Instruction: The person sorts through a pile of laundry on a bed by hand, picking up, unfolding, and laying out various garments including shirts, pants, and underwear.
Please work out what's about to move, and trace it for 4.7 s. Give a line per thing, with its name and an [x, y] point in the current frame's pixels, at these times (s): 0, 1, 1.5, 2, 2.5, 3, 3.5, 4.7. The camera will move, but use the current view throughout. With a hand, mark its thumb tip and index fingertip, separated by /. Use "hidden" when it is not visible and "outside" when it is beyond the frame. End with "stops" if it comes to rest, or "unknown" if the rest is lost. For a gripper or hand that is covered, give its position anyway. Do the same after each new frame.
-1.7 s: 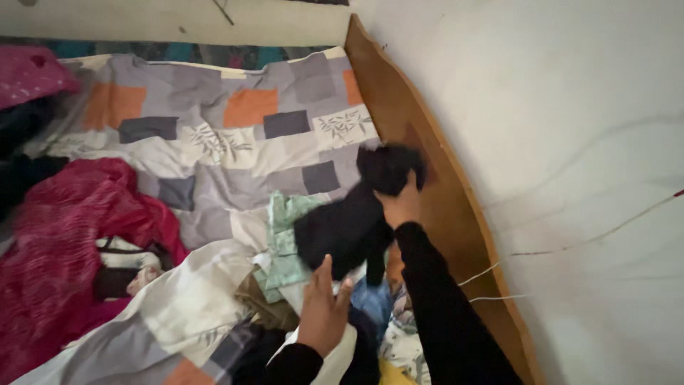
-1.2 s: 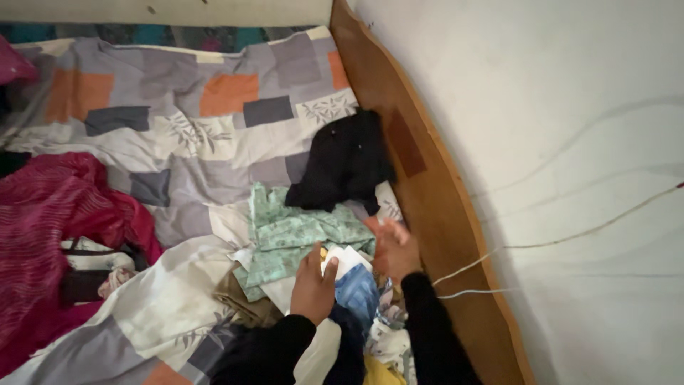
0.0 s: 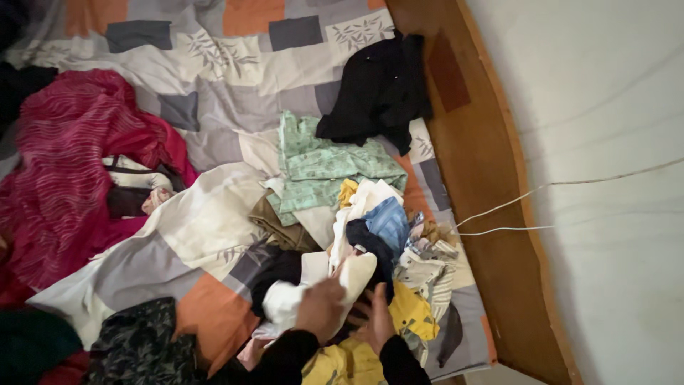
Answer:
cream button-up shirt: [321, 291] outside outside outside outside outside outside outside
left hand: [341, 308]/[340, 297] outside/[228, 351] outside outside outside outside outside outside/[138, 375]
right hand: [376, 289]/[362, 294] [372, 359]/[341, 310] outside/[250, 332] [267, 354]/[242, 318] outside/[247, 370] outside outside [363, 352]/[354, 338]

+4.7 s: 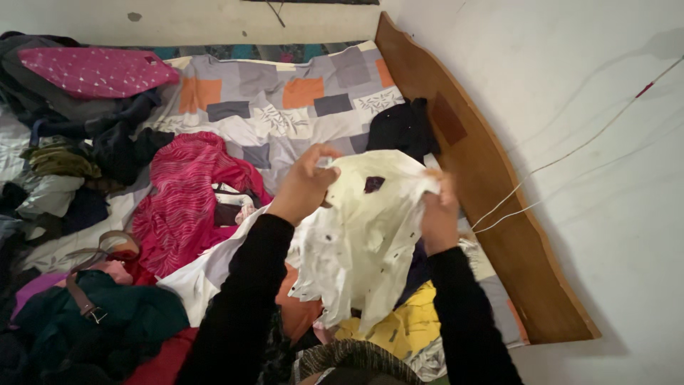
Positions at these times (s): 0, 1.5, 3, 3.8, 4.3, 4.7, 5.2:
cream button-up shirt: [363, 230] [348, 246] [380, 253] [378, 240] [372, 232] [370, 230] [367, 227]
left hand: [341, 174]/[339, 166] [302, 159]/[303, 159] [350, 213]/[347, 231] [316, 212]/[316, 216] [289, 175]/[296, 187] stops
right hand: [426, 194]/[421, 183] [409, 207]/[403, 210] [462, 172]/[462, 172] [510, 172]/[507, 178] [494, 170]/[493, 173] [494, 165]/[487, 165] [502, 164]/[485, 159]

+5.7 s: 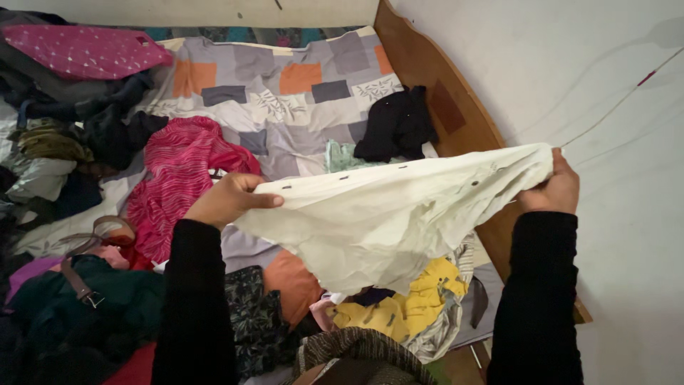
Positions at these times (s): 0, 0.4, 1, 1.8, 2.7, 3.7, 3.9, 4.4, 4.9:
cream button-up shirt: [385, 216] [384, 224] [359, 243] [440, 196] [380, 228] [395, 220] [396, 215] [397, 209] [390, 231]
left hand: [279, 203]/[276, 205] [275, 181]/[284, 180] [385, 162]/[387, 134] [345, 246]/[339, 234] [333, 229]/[325, 219] [314, 179]/[316, 167] [312, 164]/[317, 153] [306, 141]/[302, 118] [364, 153]/[366, 136]
right hand: [561, 152]/[541, 144] [553, 162]/[535, 153] [367, 174]/[368, 165] [572, 103]/[546, 113] [452, 166]/[459, 162] [529, 169]/[532, 171] [524, 172]/[525, 167] [530, 167]/[537, 154] [460, 166]/[487, 171]

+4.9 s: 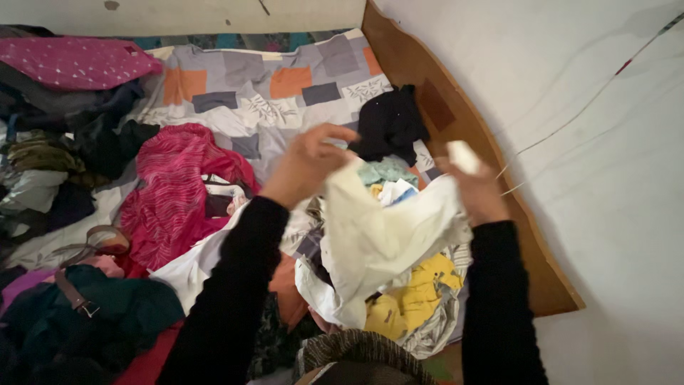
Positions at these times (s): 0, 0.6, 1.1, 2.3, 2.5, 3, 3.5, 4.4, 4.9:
cream button-up shirt: [379, 235] [402, 229] [409, 224] [418, 240] [418, 242] [409, 251] [428, 268] [438, 263] [423, 251]
left hand: [349, 158]/[351, 141] [383, 215]/[374, 213] [362, 198]/[359, 212] [369, 215]/[379, 193] [365, 223]/[373, 183] [364, 242]/[364, 238] [409, 231]/[411, 208] [414, 225]/[414, 234] [430, 275]/[415, 225]
right hand: [447, 168]/[474, 172] [461, 154]/[450, 154] [488, 144]/[480, 143] [507, 175]/[502, 174] [512, 174]/[506, 172] [515, 174]/[508, 170] [494, 165]/[484, 164] [518, 180]/[511, 180] [463, 178]/[451, 176]

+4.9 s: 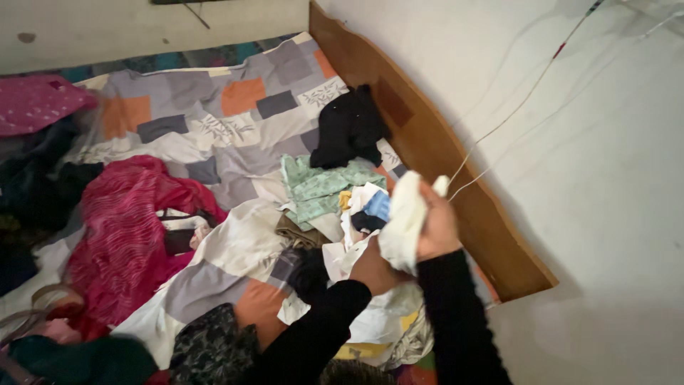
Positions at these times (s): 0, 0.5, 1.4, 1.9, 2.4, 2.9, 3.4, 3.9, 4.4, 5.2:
cream button-up shirt: [399, 251] [328, 220] [351, 207] [319, 115] stops
navy blue shirt: [367, 221] [367, 221] [367, 221] [367, 221] [386, 215] [387, 187] [393, 218] [391, 226] [395, 246] [380, 229]
left hand: [407, 280]/[387, 230] [338, 186]/[348, 183] [346, 155]/[342, 148] [374, 160]/[376, 156] [381, 233]/[375, 229] [409, 220]/[411, 214] [401, 240]/[388, 231] [416, 274]/[415, 256] [361, 275]/[358, 270] [378, 234]/[367, 226]
right hand: [427, 181]/[415, 180] [368, 235]/[375, 201] [396, 189]/[391, 186] [425, 188]/[420, 188] [429, 212]/[423, 215] [437, 239]/[427, 245] [454, 260]/[446, 267] [413, 252]/[410, 254] [444, 257]/[439, 257] [408, 212]/[395, 213]

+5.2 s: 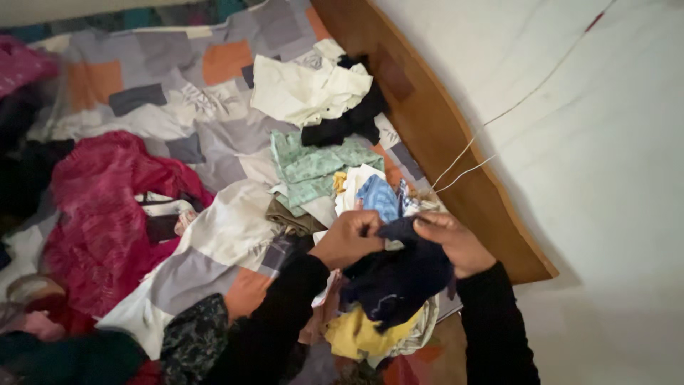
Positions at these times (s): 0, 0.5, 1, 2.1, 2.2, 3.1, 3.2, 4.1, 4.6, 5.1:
navy blue shirt: [398, 273] [347, 308] [328, 339] [317, 319] [300, 325] [209, 318] [213, 312] [230, 315] [227, 326] [235, 320]
left hand: [384, 248]/[372, 239] [322, 236]/[321, 227] [297, 229]/[294, 217] [271, 249]/[253, 241] [260, 260]/[241, 250] [169, 248]/[155, 243] [174, 261]/[168, 258] [207, 383]/outside [214, 303]/[212, 296] [204, 324]/[191, 312]
right hand: [417, 225]/[402, 225] [413, 230]/[409, 218] [402, 261]/[407, 273] [343, 262]/[337, 225] [327, 266]/[326, 250] [233, 242]/[237, 219] [243, 251]/[245, 234] [285, 350]/[288, 343] [231, 300]/[229, 289] [270, 286]/[272, 272]

